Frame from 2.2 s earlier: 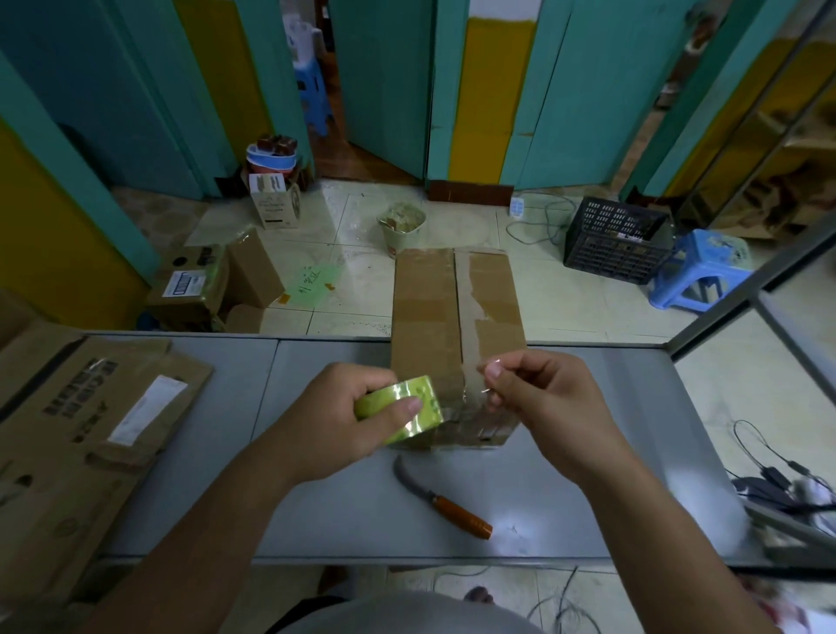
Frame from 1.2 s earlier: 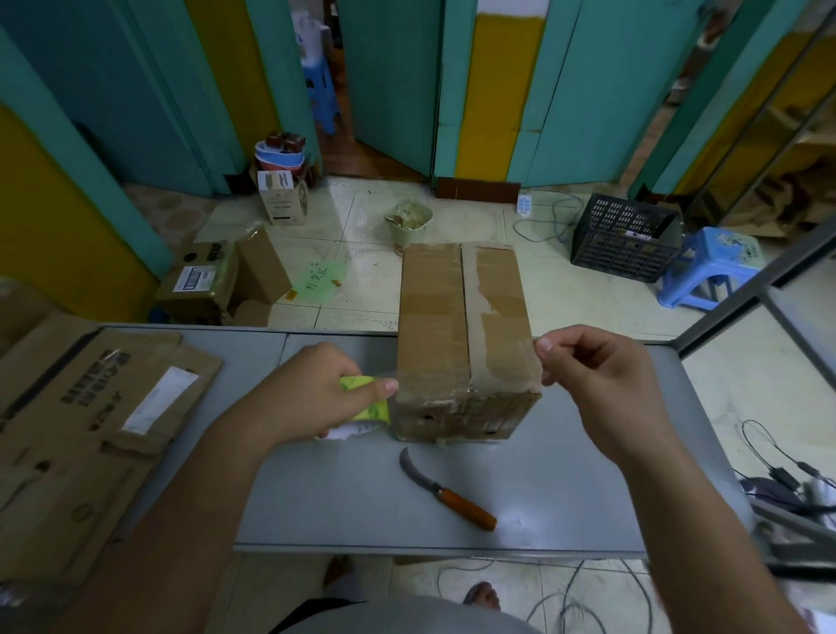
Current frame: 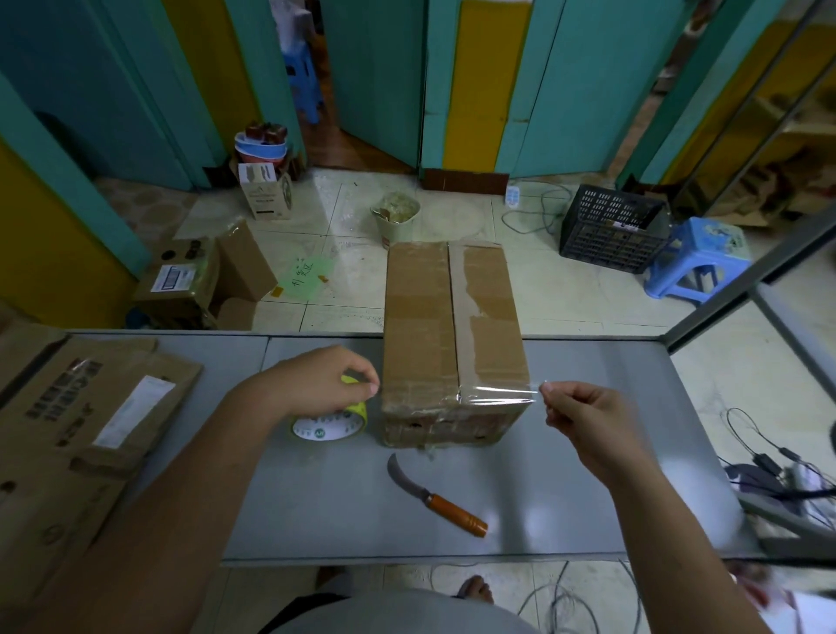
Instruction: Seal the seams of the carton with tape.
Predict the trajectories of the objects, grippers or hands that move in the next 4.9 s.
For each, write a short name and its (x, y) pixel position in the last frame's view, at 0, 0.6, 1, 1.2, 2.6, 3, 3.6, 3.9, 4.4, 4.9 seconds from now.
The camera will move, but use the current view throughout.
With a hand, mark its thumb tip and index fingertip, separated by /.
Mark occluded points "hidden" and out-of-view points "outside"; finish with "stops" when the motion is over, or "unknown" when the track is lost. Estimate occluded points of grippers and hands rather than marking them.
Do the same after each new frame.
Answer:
brown cardboard carton: (453, 340) (453, 340) (451, 337) (448, 327) stops
yellow-green roll of clear tape: (329, 412) (336, 412) (362, 426) (406, 441) (433, 457) (425, 457) (420, 459) (421, 458) (414, 460) (410, 459)
curved knife with orange handle: (435, 501) (435, 501) (435, 501) (435, 501) (435, 501) (435, 501) (541, 494) (525, 455) (474, 422) (492, 439)
left hand: (378, 385)/(378, 394) (375, 393)/(376, 399) (388, 399)/(385, 404) (426, 404)/(417, 413) (458, 425)/(443, 362) (455, 424)/(457, 355) (448, 424)/(452, 357) (454, 423)/(452, 352) (451, 423)/(450, 351) (450, 422)/(445, 351)
right hand: (543, 389)/(539, 397) (528, 398)/(521, 411) (528, 374)/(506, 385) (533, 347)/(531, 352) (471, 383)/(484, 336) (497, 433)/(508, 434) (554, 511)/(546, 512) (541, 477)/(527, 467) (486, 421)/(501, 452) (502, 440)/(530, 481)

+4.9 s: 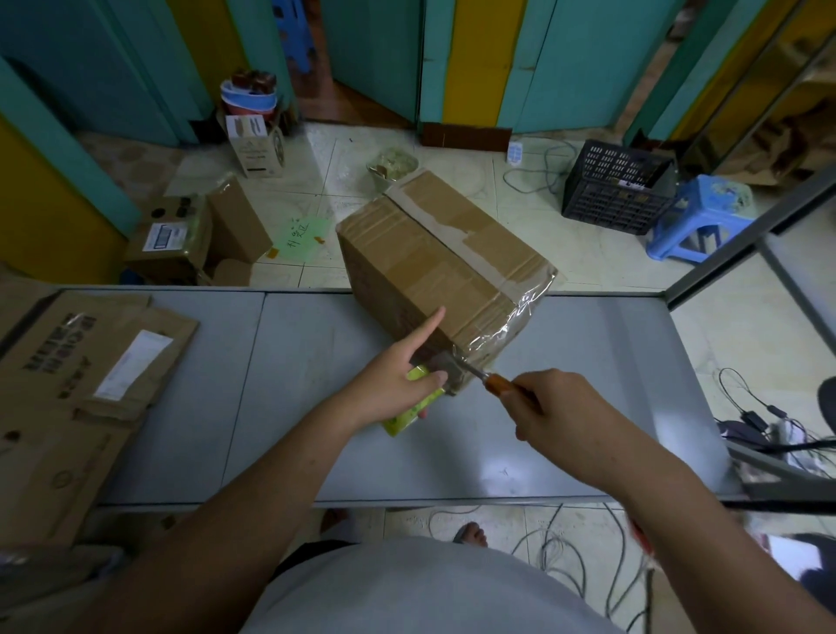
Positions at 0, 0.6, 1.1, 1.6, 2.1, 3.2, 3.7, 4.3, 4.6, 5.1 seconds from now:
yellow-green roll of clear tape: (410, 401) (412, 402) (406, 401) (385, 390) (297, 404) (293, 397) stops
curved knife with orange handle: (492, 382) (489, 384) (499, 434) (512, 442) stops
left hand: (450, 371)/(446, 300) (447, 368)/(445, 302) (444, 372)/(447, 303) (402, 391)/(410, 320) (318, 429)/(318, 355) (417, 333)/(433, 287) (433, 323)/(445, 302) (436, 336)/(441, 303) (430, 335)/(439, 311) (403, 330)/(416, 301)
right hand: (502, 385)/(529, 424) (504, 389)/(519, 427) (510, 446)/(510, 440) (547, 367)/(546, 352) (501, 315)/(506, 293) (498, 313)/(485, 299) (506, 319)/(489, 303) (474, 328)/(467, 310) (478, 330)/(472, 309) (508, 326)/(502, 306)

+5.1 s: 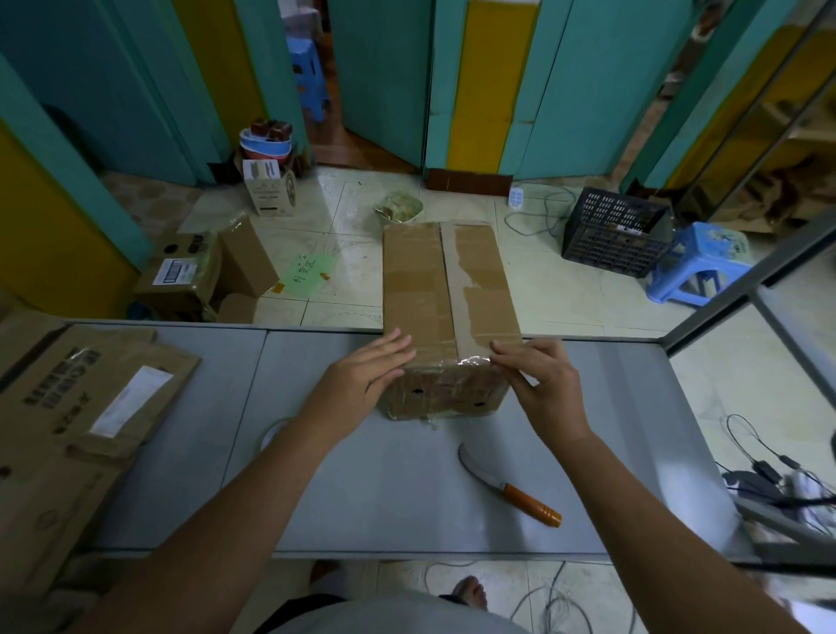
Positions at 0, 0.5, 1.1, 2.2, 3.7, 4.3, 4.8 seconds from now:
brown cardboard carton: (449, 318) (450, 318) (452, 318) (450, 319) (451, 315) (443, 318) (463, 348)
left hand: (398, 374)/(413, 346) (389, 380)/(379, 365) (387, 377)/(377, 376) (387, 382)/(383, 378) (394, 372)/(372, 360) (423, 333)/(361, 324) (391, 317)/(383, 285)
right hand: (503, 373)/(497, 352) (518, 374)/(524, 354) (519, 381)/(523, 368) (517, 382)/(516, 355) (504, 385)/(509, 361) (467, 392)/(472, 373) (541, 338)/(594, 317)

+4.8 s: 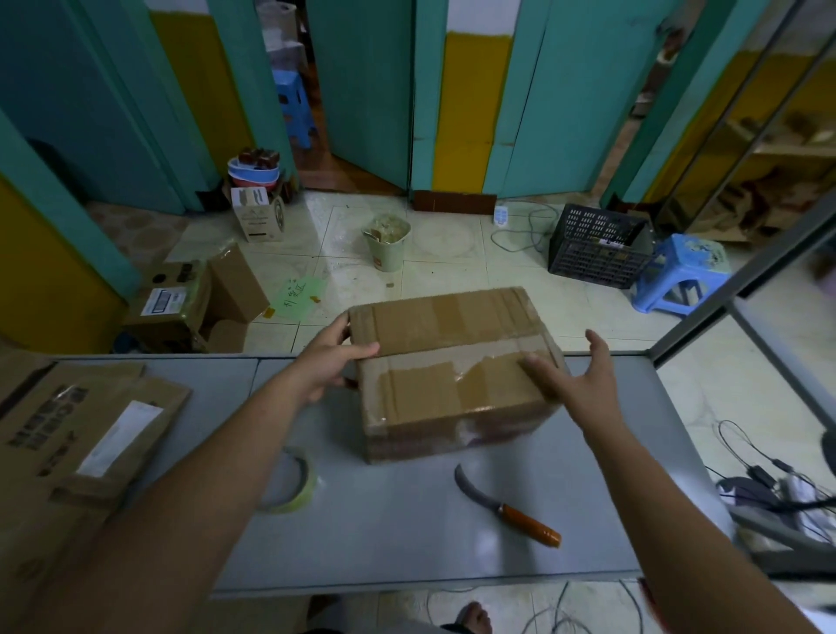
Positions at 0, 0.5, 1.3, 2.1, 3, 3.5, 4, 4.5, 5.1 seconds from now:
brown cardboard carton: (455, 371) (453, 362) (429, 348) stops
yellow-green roll of clear tape: (287, 481) (287, 481) (287, 481) (284, 478) (284, 399) (356, 380) (404, 416) (383, 424) (376, 422)
left hand: (383, 343)/(373, 311) (349, 375)/(320, 377) (396, 349)/(375, 311) (320, 495)/(307, 491) (318, 418)/(315, 427) (398, 397)/(390, 407) (422, 436)/(407, 436) (415, 413)/(382, 430) (382, 384)/(369, 418)
right hand: (530, 358)/(581, 334) (530, 353)/(528, 359) (469, 402)/(489, 365) (444, 417)/(451, 380) (442, 406)/(439, 379) (420, 387)/(420, 367) (453, 377)/(449, 384) (470, 390)/(466, 400) (474, 369)/(484, 380)

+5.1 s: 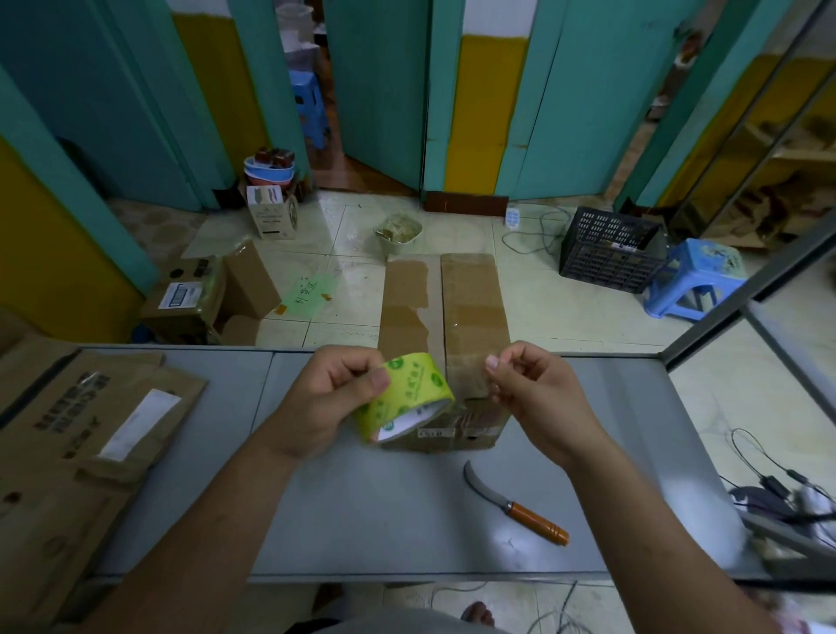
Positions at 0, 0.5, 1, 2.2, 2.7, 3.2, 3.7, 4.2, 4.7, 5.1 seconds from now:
yellow-green roll of clear tape: (402, 397) (356, 406) (352, 390) (325, 411) (348, 414) (392, 448) (413, 454) (419, 459) (407, 463) (401, 470)
curved knife with orange handle: (513, 509) (513, 509) (513, 509) (513, 509) (513, 509) (513, 509) (513, 509) (516, 511) (527, 487) (474, 470)
left hand: (399, 373)/(385, 407) (395, 381)/(335, 407) (355, 359)/(339, 387) (372, 395)/(347, 397) (376, 399)/(363, 403) (418, 416)/(401, 435) (432, 413)/(407, 438) (436, 416)/(416, 435) (422, 428)/(401, 377) (422, 430)/(424, 367)
right hand: (487, 363)/(497, 374) (515, 346)/(525, 357) (528, 362)/(531, 376) (529, 396)/(533, 410) (515, 394)/(490, 414) (524, 357)/(525, 360) (570, 339)/(526, 341) (497, 546)/(517, 505) (523, 505)/(523, 490) (473, 486)/(469, 468)

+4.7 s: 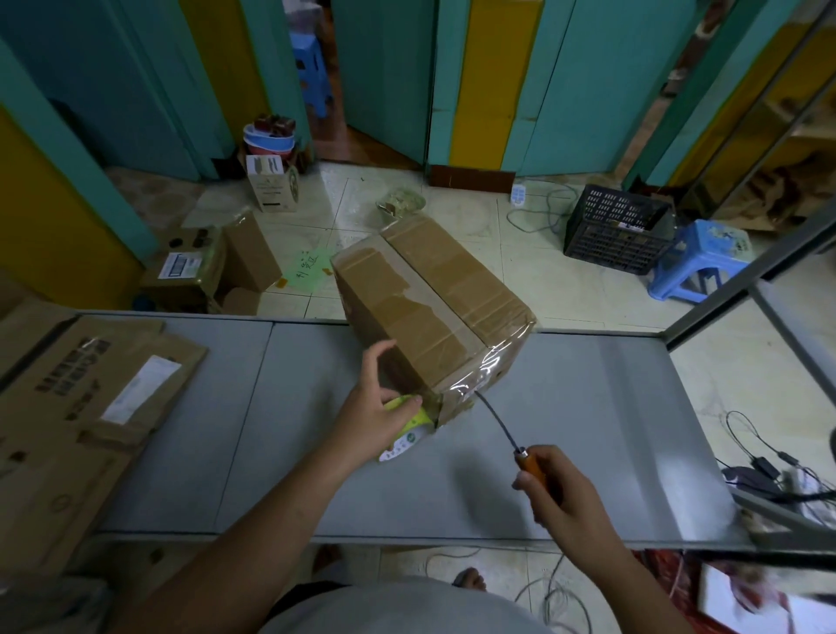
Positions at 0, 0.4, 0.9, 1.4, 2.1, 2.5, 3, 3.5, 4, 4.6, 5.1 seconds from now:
yellow-green roll of clear tape: (405, 429) (399, 434) (406, 415) (397, 419) (397, 404) (383, 407) (316, 431) (317, 440) stops
curved knife with orange handle: (524, 456) (472, 438) (441, 407) (463, 442) (507, 492) (512, 484) stops
left hand: (421, 398)/(401, 347) (421, 400)/(424, 337) (416, 398)/(421, 336) (408, 391)/(420, 337) (413, 391)/(420, 335) (391, 411)/(406, 342) (341, 455)/(341, 376) (423, 339)/(380, 315) (382, 327)/(381, 303) (363, 349)/(370, 314) (425, 364)/(432, 347)
right hand: (519, 474)/(519, 460) (471, 453)/(466, 436) (440, 412)/(450, 432) (467, 457)/(463, 462) (508, 503)/(507, 488) (478, 355)/(471, 341) (466, 362)/(453, 354) (474, 336)/(463, 329) (487, 345)/(511, 326) (474, 352)/(494, 335) (456, 365)/(452, 349)

